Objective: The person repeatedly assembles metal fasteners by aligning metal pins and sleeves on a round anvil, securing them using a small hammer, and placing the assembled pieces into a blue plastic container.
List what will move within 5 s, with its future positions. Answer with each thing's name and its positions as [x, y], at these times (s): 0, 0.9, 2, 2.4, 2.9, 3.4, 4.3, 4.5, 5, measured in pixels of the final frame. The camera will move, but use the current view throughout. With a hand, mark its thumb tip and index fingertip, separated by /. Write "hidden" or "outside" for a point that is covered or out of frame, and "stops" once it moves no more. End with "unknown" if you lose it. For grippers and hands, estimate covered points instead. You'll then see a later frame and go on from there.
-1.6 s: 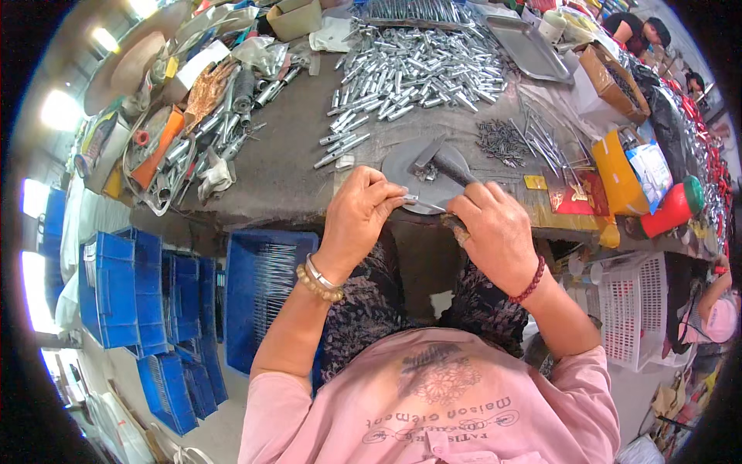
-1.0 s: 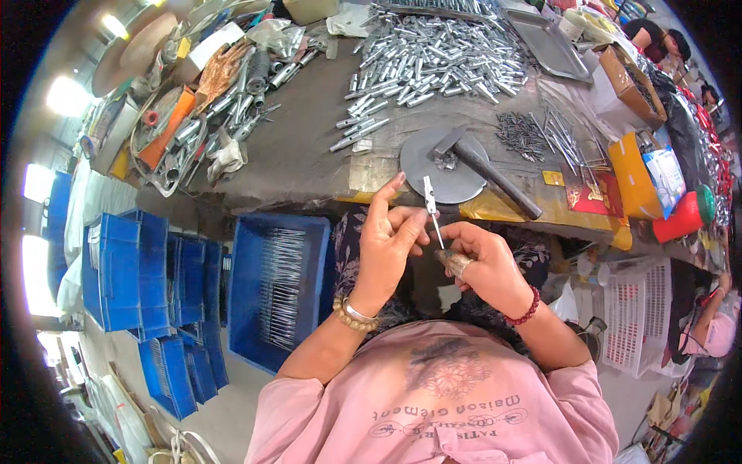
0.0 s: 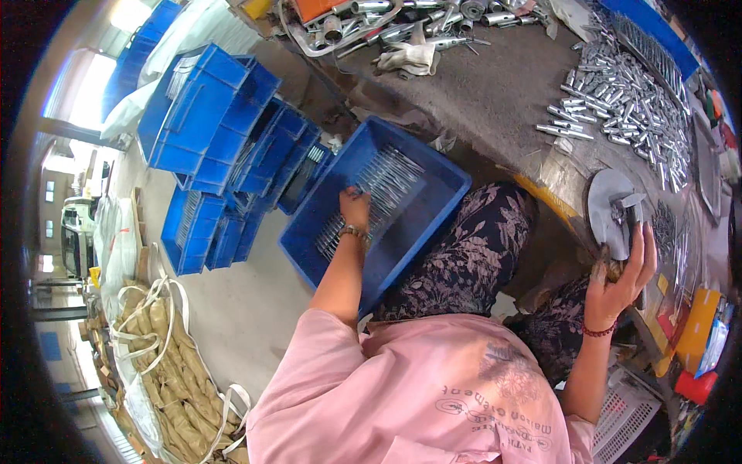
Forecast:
thin metal rod: hidden hidden [664, 223] [602, 232] [601, 233] [597, 232] hidden hidden hidden
left hand: [363, 195]/[347, 190] [523, 122]/[518, 110] [577, 211]/[580, 200] [577, 212]/[580, 203] [574, 215]/[579, 205] [573, 216]/[578, 208] stops
right hand: [608, 247]/[637, 220] [591, 263]/[622, 234] [660, 243]/[668, 237] [614, 260]/[618, 241] [611, 256]/[611, 244] [611, 251]/[613, 238] [608, 240]/[611, 227] [606, 237]/[609, 223] [596, 236]/[598, 237]

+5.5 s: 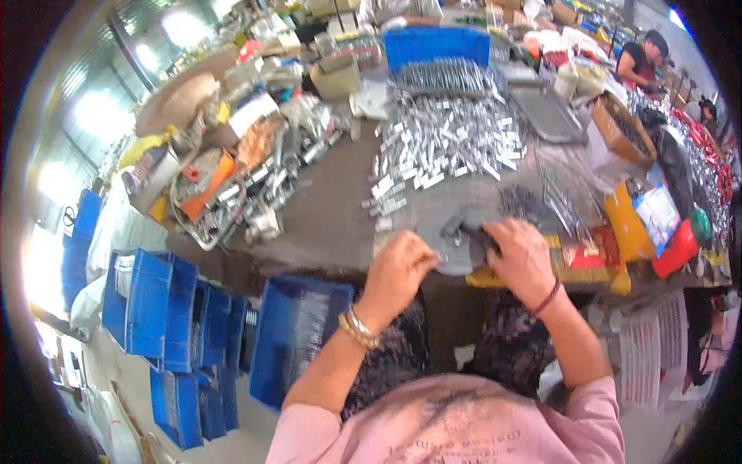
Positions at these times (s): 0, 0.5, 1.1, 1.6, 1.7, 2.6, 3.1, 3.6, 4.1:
small dark hammer: [478, 234] [470, 255] [474, 241] stops
silver metal sleeve: [436, 261] [434, 262] [437, 262] [441, 266] [436, 260] [361, 277] [292, 346] hidden hidden
thin metal rod: hidden [458, 263] [463, 265] [459, 283] [459, 284] [384, 313] hidden hidden hidden
left hand: [432, 262]/[426, 258] [427, 263]/[426, 257] [431, 265]/[427, 258] [433, 265]/[436, 250] [429, 262]/[430, 242] [365, 292]/[346, 276] [299, 341]/[289, 341] [274, 323]/[276, 328] [390, 217]/[386, 202]
right hand: [490, 253]/[487, 228] [501, 279]/[476, 250] [492, 259]/[480, 235] [477, 297]/[475, 284] [471, 301]/[467, 289] [481, 276]/[470, 251] [475, 257]/[480, 225] [466, 273]/[470, 234] [462, 283]/[456, 248]

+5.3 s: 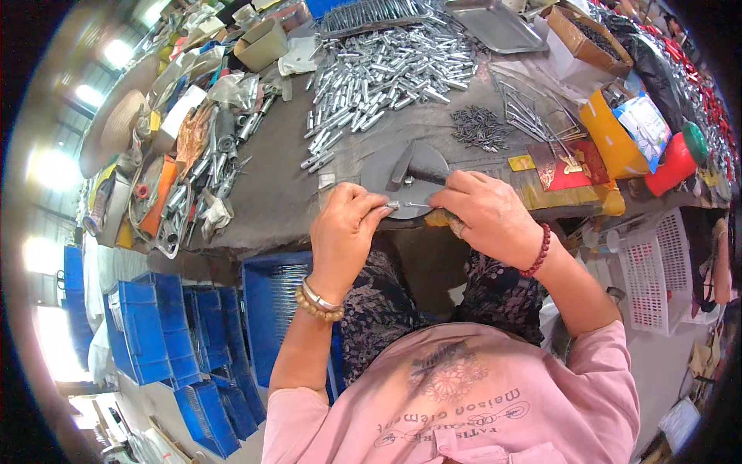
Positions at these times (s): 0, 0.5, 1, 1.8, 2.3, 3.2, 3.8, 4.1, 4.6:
right hand: [456, 213]/[442, 201] [451, 211]/[434, 203] [443, 204]/[428, 199] [493, 163]/[483, 149] [499, 152]/[489, 145] [460, 180]/[458, 164] [417, 201]/[401, 195] [417, 205]/[401, 197] [467, 196]/[443, 164]

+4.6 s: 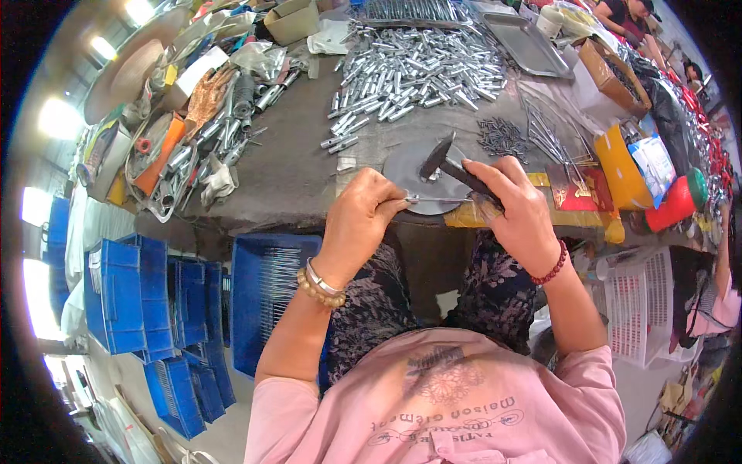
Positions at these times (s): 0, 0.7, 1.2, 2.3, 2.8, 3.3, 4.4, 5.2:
small dark hammer: [461, 175] [442, 195] [441, 194] [454, 176] [450, 187] [460, 175] [450, 174] [450, 174]
silver metal sleeve: [409, 200] [400, 200] [399, 200] [408, 199] [409, 200] [409, 200] [399, 210] [279, 305]
thin metal rod: [441, 201] hidden hidden [442, 205] [438, 203] [443, 197] [417, 241] [306, 312]
left hand: [399, 205]/[397, 198] [396, 207]/[393, 200] [397, 207]/[394, 199] [399, 206]/[398, 196] [398, 206]/[397, 199] [398, 207]/[398, 199] [398, 227]/[380, 197] [291, 301]/[276, 298]
right hand: [486, 202]/[469, 167] [479, 225]/[451, 189] [473, 224]/[448, 188] [481, 201]/[472, 173] [493, 224]/[464, 183] [487, 208]/[467, 165] [436, 267]/[428, 247] [448, 216]/[437, 187]

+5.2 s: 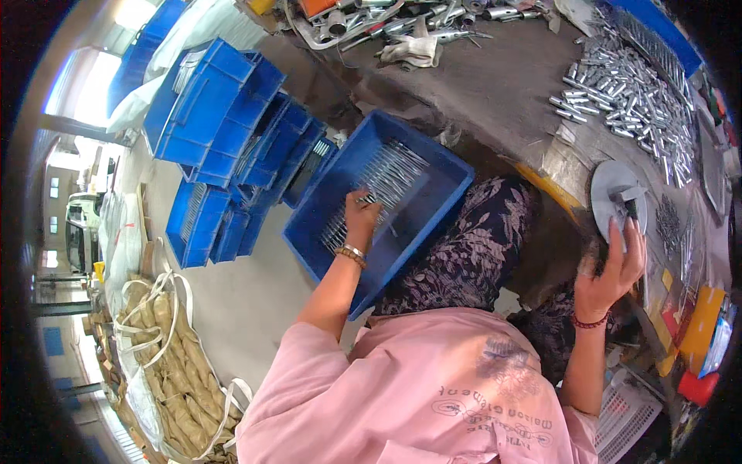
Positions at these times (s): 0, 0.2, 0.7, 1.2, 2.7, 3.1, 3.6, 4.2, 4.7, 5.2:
silver metal sleeve: [368, 200] [343, 203] hidden hidden hidden hidden hidden hidden hidden hidden
left hand: [382, 203]/[367, 191] [360, 200]/[349, 194] [349, 183]/[337, 183] [530, 106]/[533, 94] [582, 207]/[587, 197] [577, 210]/[584, 200] stops
right hand: [601, 247]/[616, 219] [589, 244]/[613, 214] [574, 250]/[595, 218] [557, 282]/[587, 240] [618, 260]/[620, 246] [614, 261]/[617, 246] [607, 250]/[611, 240] [660, 267]/[664, 252] [662, 262]/[665, 248] [655, 256]/[659, 245]

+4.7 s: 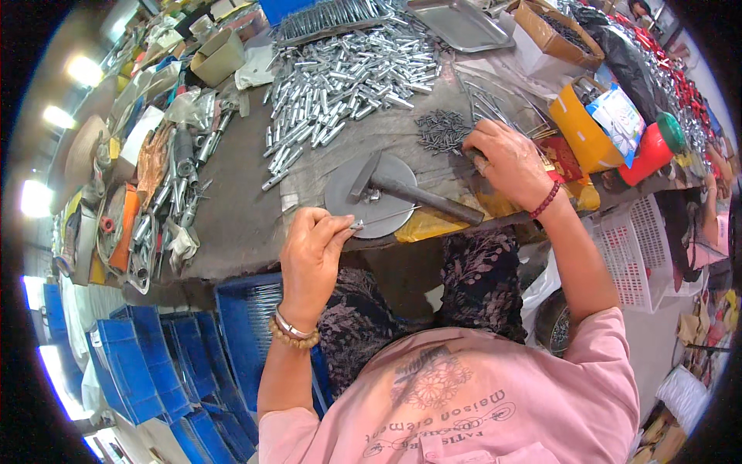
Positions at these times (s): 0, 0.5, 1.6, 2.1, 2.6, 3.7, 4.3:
small dark hammer: [413, 195] [413, 195] [389, 187] [389, 197] [394, 199] [409, 181] [409, 181]
silver metal sleeve: [354, 224] [354, 226] [359, 220] [357, 219] [356, 215] [357, 213] [302, 256]
thin metal rod: [386, 217] [389, 216] [388, 215] [388, 216] [387, 212] [385, 240] [336, 291]
left hand: [349, 233]/[346, 220] [350, 232]/[349, 220] [351, 226]/[350, 217] [348, 229]/[349, 217] [349, 224]/[348, 213] [349, 238]/[332, 209] [310, 272]/[286, 256]
right hand: [483, 157]/[472, 146] [455, 175]/[447, 163] [409, 207]/[387, 184] [436, 223]/[395, 195] [434, 220]/[397, 197] [408, 268]/[393, 252] [410, 251]/[383, 224]

